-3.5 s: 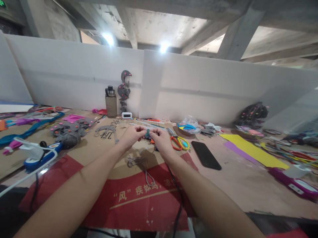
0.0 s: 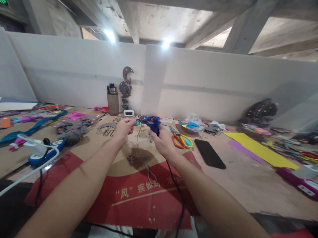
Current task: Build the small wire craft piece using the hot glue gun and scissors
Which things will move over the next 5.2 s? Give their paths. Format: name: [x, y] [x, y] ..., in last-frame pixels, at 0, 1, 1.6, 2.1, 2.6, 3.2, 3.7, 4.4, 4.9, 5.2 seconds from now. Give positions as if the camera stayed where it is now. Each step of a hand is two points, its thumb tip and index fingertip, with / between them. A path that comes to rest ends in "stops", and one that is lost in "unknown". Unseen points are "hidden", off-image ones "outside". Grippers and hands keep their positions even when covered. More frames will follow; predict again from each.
small teal craft piece with grey string: [138, 122] [137, 122] [136, 122] [140, 123] [148, 124] [149, 126] [152, 126] [150, 133] [149, 129] [149, 127]
blue hot glue gun: [153, 123] [153, 123] [153, 122] [158, 130] [157, 132] [155, 135] stops
left hand: [137, 121]/[134, 122] [138, 121]/[134, 122] [137, 120]/[134, 122] [140, 122]/[137, 121] [148, 124]/[146, 125] [151, 126]/[147, 126] [154, 128]/[149, 127] [151, 130]/[150, 132] [149, 128]/[145, 130] [149, 127]/[145, 125]
right hand: [150, 130]/[150, 124] [150, 130]/[150, 124] [150, 130]/[150, 127] [157, 132]/[161, 135] [150, 128]/[155, 123] [154, 126]/[152, 130] [157, 124]/[155, 129] [152, 130]/[151, 132] stops

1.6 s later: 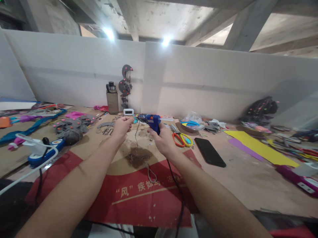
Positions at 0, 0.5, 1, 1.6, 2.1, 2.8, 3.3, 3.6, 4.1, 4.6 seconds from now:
small teal craft piece with grey string: [135, 120] [140, 121] [148, 123] [149, 125] [152, 124] [150, 132] [149, 128] [149, 126] [150, 125] [151, 126]
blue hot glue gun: [153, 121] [158, 129] [157, 131] [155, 134] stops
left hand: [136, 119]/[133, 121] [140, 120]/[137, 120] [147, 123]/[146, 123] [150, 125]/[147, 125] [153, 127]/[149, 125] [151, 128]/[150, 131] [149, 127]/[145, 129] [149, 126]/[145, 124] [153, 128]/[151, 126] [156, 130]/[154, 128]
right hand: [150, 128]/[150, 125] [157, 131]/[161, 134] [149, 126]/[155, 121] [153, 125]/[151, 128] [156, 123]/[155, 128] [152, 129]/[150, 131] [153, 128]/[152, 130] [153, 127]/[152, 130] [154, 124]/[154, 131] [155, 123]/[155, 132]

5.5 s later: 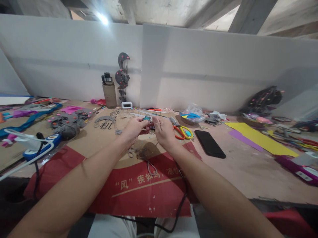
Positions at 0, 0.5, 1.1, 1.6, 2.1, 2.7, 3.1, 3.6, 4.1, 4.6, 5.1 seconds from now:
right hand: [153, 117]/[152, 126] [150, 119]/[150, 121] [153, 119]/[154, 122] [152, 119]/[152, 123] [150, 121]/[150, 122] [151, 120]/[152, 119] [153, 119]/[153, 120] [151, 121]/[150, 121] [152, 118]/[152, 121] [154, 117]/[155, 118] [154, 117]/[155, 118]

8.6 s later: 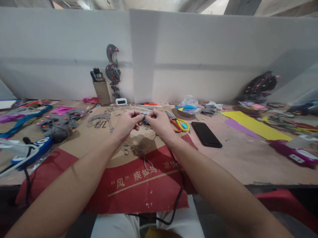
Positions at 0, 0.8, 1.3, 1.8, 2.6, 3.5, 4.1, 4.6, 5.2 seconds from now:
small teal craft piece with grey string: [145, 118] [127, 108] [119, 104] [123, 106] [122, 102] stops
blue hot glue gun: [147, 123] [147, 123] [147, 123] [151, 118] hidden [141, 104] [141, 103] [142, 105] [144, 103]
left hand: [146, 116]/[144, 117] [127, 106]/[125, 107] [118, 103]/[116, 103] [124, 104]/[121, 104] [121, 101]/[120, 102] stops
right hand: [146, 117]/[148, 120] [140, 119]/[139, 123] [164, 111]/[163, 116] [154, 121]/[155, 119] unknown

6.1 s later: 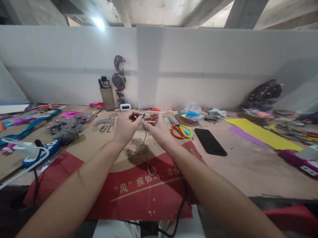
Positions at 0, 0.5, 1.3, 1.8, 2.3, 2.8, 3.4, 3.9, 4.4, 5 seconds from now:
left hand: [143, 117]/[142, 116] [146, 117]/[144, 118] [146, 118]/[143, 120] [144, 119]/[143, 120] [145, 117]/[146, 118] [147, 119]/[146, 120] [146, 119]/[146, 120] [148, 119]/[147, 122] [148, 120]/[147, 121] [147, 119]/[146, 119]
right hand: [145, 120]/[151, 116] [151, 116]/[151, 119] [148, 118]/[150, 122] [147, 119]/[147, 120] [150, 118]/[151, 121] stops

